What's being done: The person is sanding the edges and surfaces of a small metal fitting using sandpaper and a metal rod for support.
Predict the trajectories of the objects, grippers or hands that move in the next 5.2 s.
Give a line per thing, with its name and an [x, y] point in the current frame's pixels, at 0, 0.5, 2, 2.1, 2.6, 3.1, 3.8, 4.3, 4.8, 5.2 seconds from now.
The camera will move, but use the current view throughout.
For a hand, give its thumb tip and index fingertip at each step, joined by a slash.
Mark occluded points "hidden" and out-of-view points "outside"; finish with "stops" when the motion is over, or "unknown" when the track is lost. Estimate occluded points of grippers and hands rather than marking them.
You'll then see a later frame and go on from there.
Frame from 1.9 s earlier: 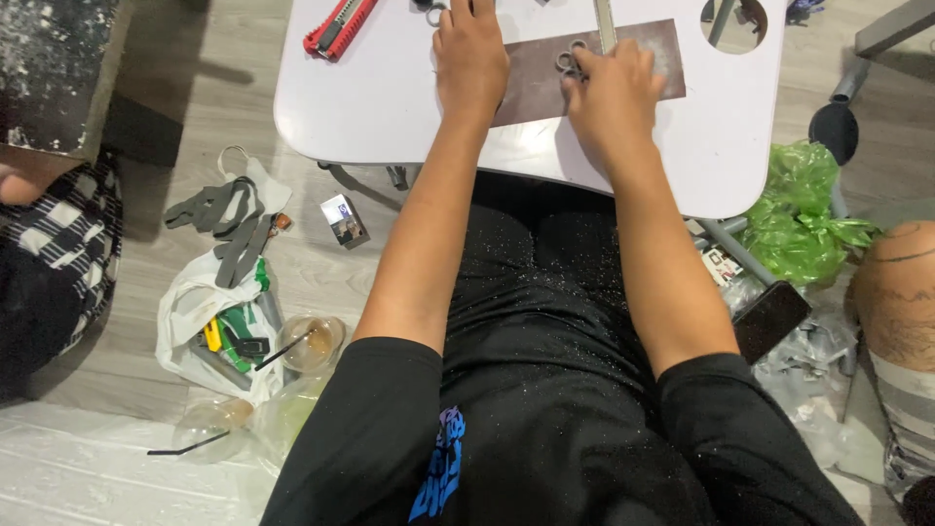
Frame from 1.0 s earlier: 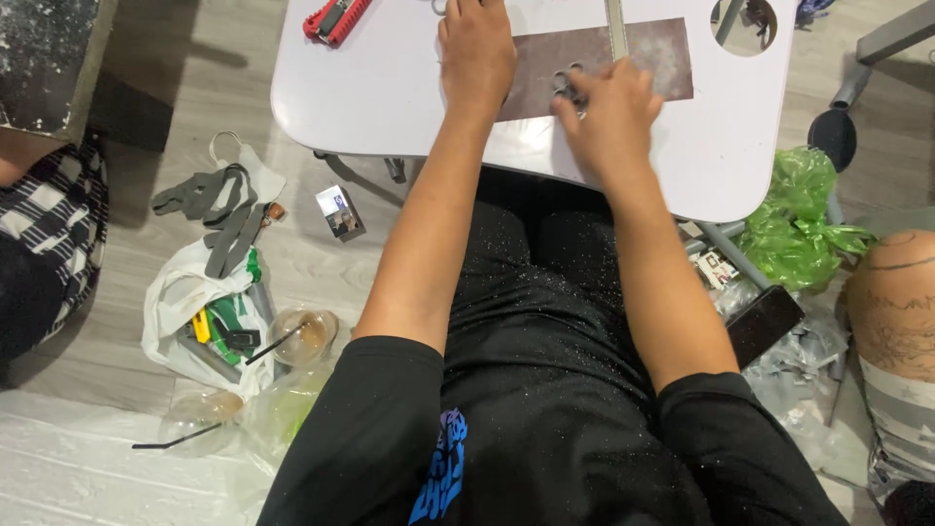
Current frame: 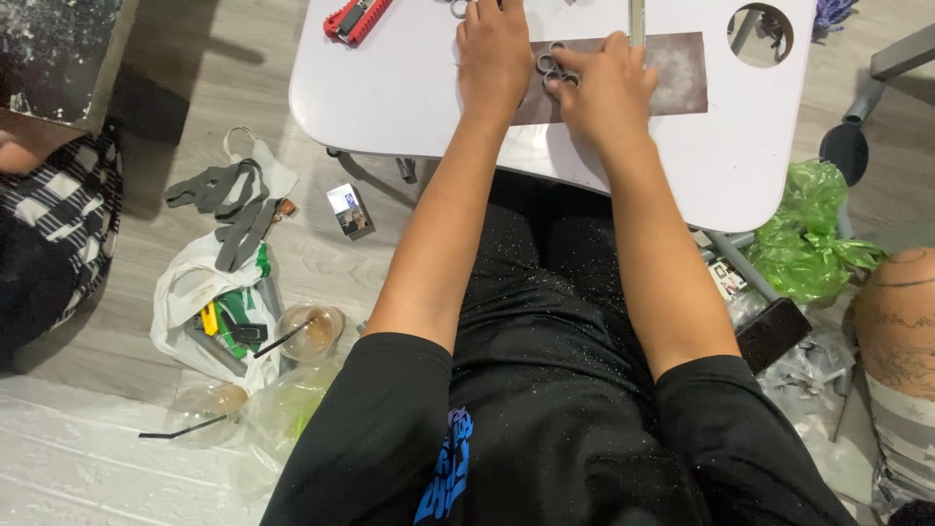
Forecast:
small gray multi-ring fitting: [554, 66] [577, 63] [561, 77] [593, 60] [599, 84] [555, 94] [601, 62] [602, 75] [565, 95] [570, 97]
left hand: [501, 30]/outside [499, 33]/outside [496, 35]/[510, 15] [495, 35]/[514, 13] [495, 51]/[505, 42] [497, 36]/[509, 13] [490, 38]/[509, 12] stops
right hand: [555, 80]/[555, 53] [563, 78]/[581, 56] [548, 89]/[568, 65] [572, 77]/[594, 54] [574, 98]/[595, 80] [547, 105]/[560, 83] [589, 74]/[600, 53] [585, 87]/[600, 69] [554, 111]/[568, 98] [555, 109]/[571, 98]

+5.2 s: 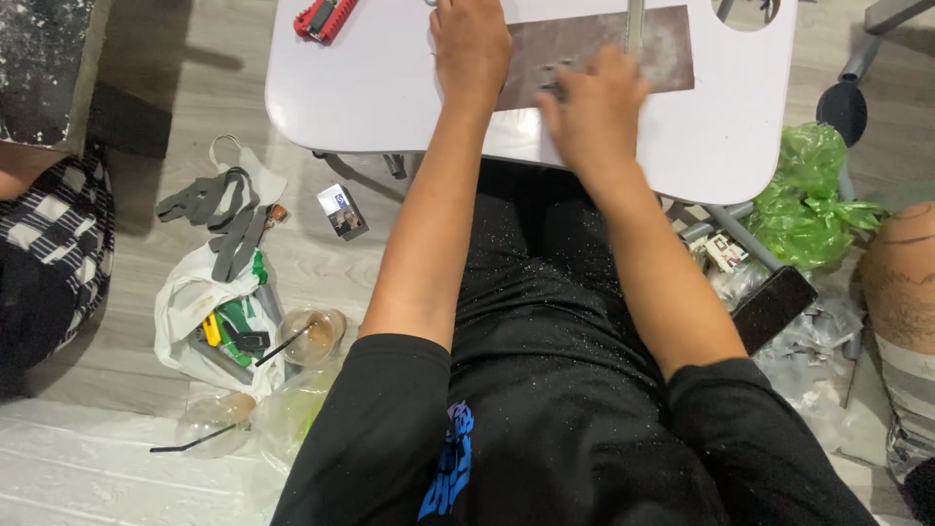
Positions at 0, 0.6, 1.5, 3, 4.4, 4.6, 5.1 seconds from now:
small gray multi-ring fitting: [555, 82] [559, 39] [588, 43] [543, 52] [599, 24] [555, 59] [547, 44]
left hand: [468, 27]/[488, 4] [469, 31]/[488, 16] [466, 21]/outside [468, 24]/[487, 9] [463, 19]/outside stops
right hand: [541, 95]/[556, 83] [550, 53]/[556, 28] [576, 55]/[595, 33] [527, 65]/[543, 43] [585, 36]/[602, 15] [550, 69]/[562, 57] [539, 59]/[547, 38]

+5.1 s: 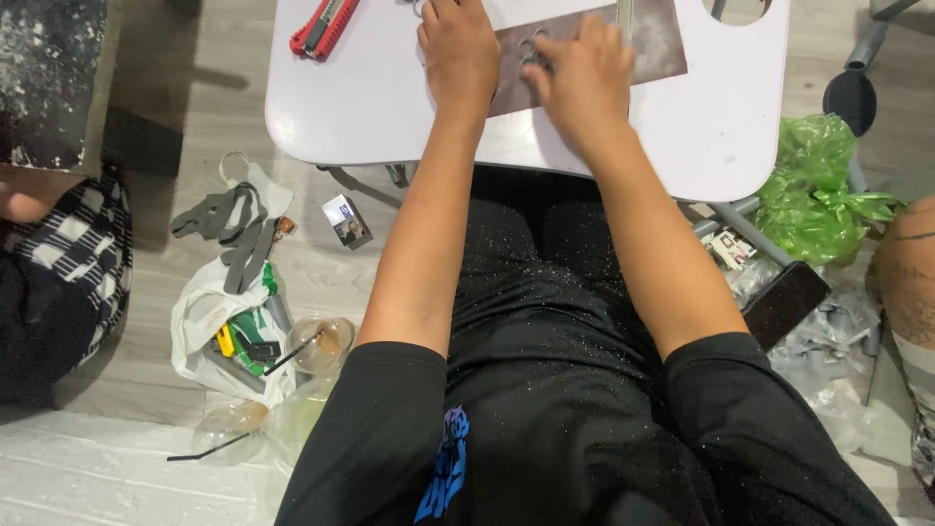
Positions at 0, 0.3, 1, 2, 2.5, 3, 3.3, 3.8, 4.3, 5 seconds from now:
small gray multi-ring fitting: [535, 51] [534, 79] [572, 52] [537, 70] [520, 54] [529, 40] [542, 74] [529, 65] [519, 52] [588, 64]
left hand: [458, 29]/outside [458, 31]/[470, 11] [458, 26]/outside [457, 23]/outside [459, 22]/outside [458, 23]/outside [452, 32]/[465, 1] [454, 28]/outside [457, 20]/outside [451, 28]/outside
right hand: [528, 66]/[535, 45] [522, 96]/[533, 81] [558, 64]/[576, 44] [526, 86]/[540, 75] [512, 68]/[521, 53] [521, 50]/[532, 26] [529, 93]/[542, 77] [517, 81]/[528, 60] [510, 67]/[524, 42] [573, 73]/[588, 64]

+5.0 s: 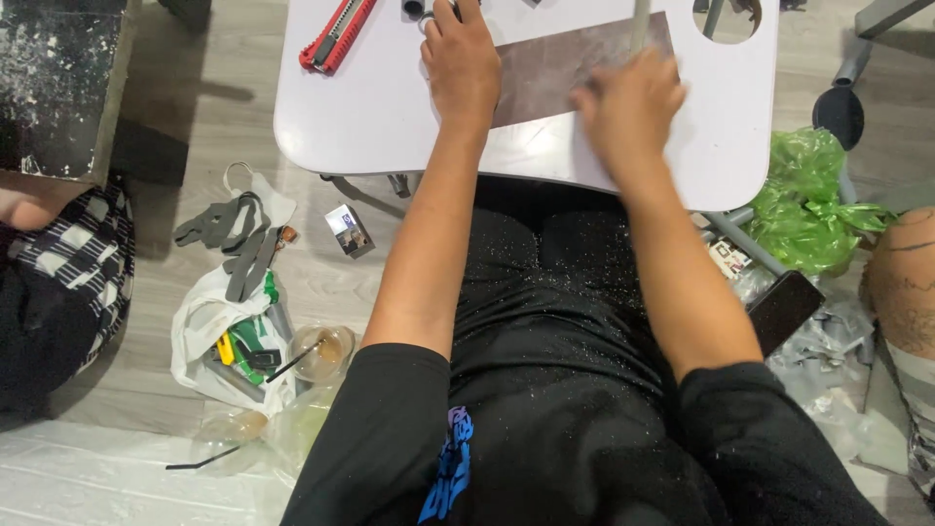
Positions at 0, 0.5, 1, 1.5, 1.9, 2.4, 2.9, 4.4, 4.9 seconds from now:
small gray multi-ring fitting: [590, 82] [545, 94] [528, 84] [530, 60] [528, 73] [536, 51] [572, 48] [582, 70] [541, 90]
left hand: [459, 45]/outside [465, 38]/outside [462, 42]/[466, 1] [461, 43]/[464, 6] [461, 40]/[463, 3] [459, 42]/[466, 5] [470, 44]/outside [465, 34]/outside [465, 42]/outside
right hand: [576, 90]/[590, 82] [530, 108]/[541, 87] [516, 101]/[528, 87] [519, 72]/[532, 52] [517, 87]/[530, 79] [525, 62]/[537, 46] [557, 61]/[574, 44] [571, 84]/[584, 77] [534, 106]/[539, 84]

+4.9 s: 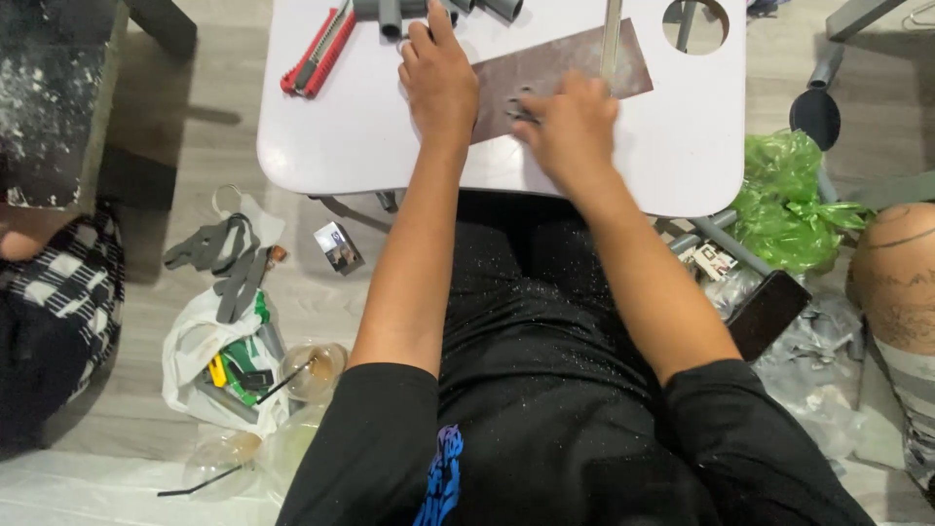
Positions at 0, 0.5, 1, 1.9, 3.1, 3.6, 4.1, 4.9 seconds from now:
small gray multi-ring fitting: [520, 107] [519, 82] [532, 59] [541, 63] [533, 63] [560, 69] [558, 71] [520, 83]
right hand: [514, 122]/[518, 101] [509, 96]/[523, 84] [520, 72]/[531, 45] [532, 76]/[542, 52] [521, 77]/[535, 58] [543, 82]/[563, 65] [543, 84]/[560, 66] [508, 98]/[516, 75]

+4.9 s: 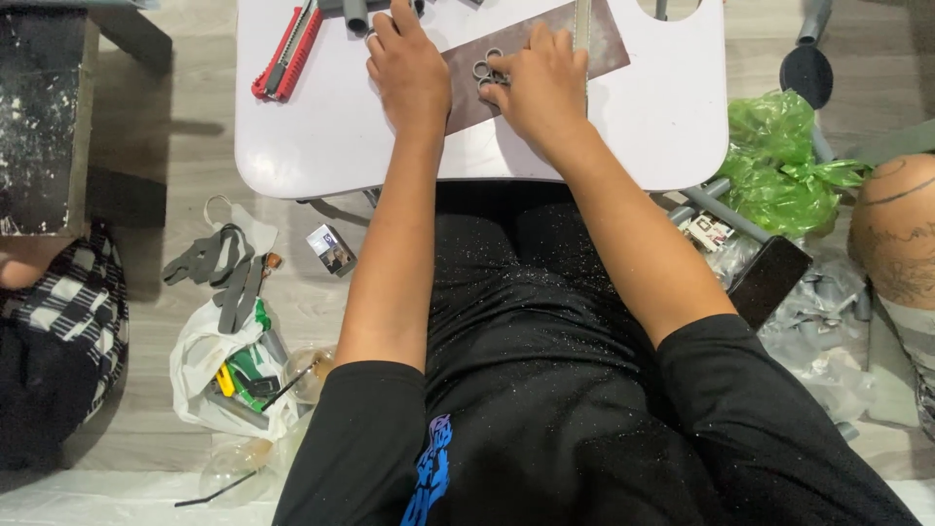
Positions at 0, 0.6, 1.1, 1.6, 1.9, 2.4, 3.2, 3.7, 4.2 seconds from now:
small gray multi-ring fitting: [491, 70] [491, 69] [493, 70] [489, 68] [483, 87] [500, 75] [498, 81] [498, 71] [497, 73]
brown sandpaper strip: [514, 44] [514, 44] [514, 44] [512, 40] [511, 52] [480, 88] stops
left hand: [410, 48]/[401, 7] [417, 34]/[402, 13] [421, 80]/[421, 66] [431, 103]/[436, 86] [433, 109]/[438, 95] [429, 105]/[436, 96] [418, 77]/[431, 63] [439, 87]/[437, 72] [441, 89]/[438, 76]
right hand: [480, 86]/[487, 62] [485, 85]/[494, 62] [485, 86]/[495, 64] [482, 86]/[493, 59] [471, 106]/[480, 74] [488, 86]/[496, 62] stops

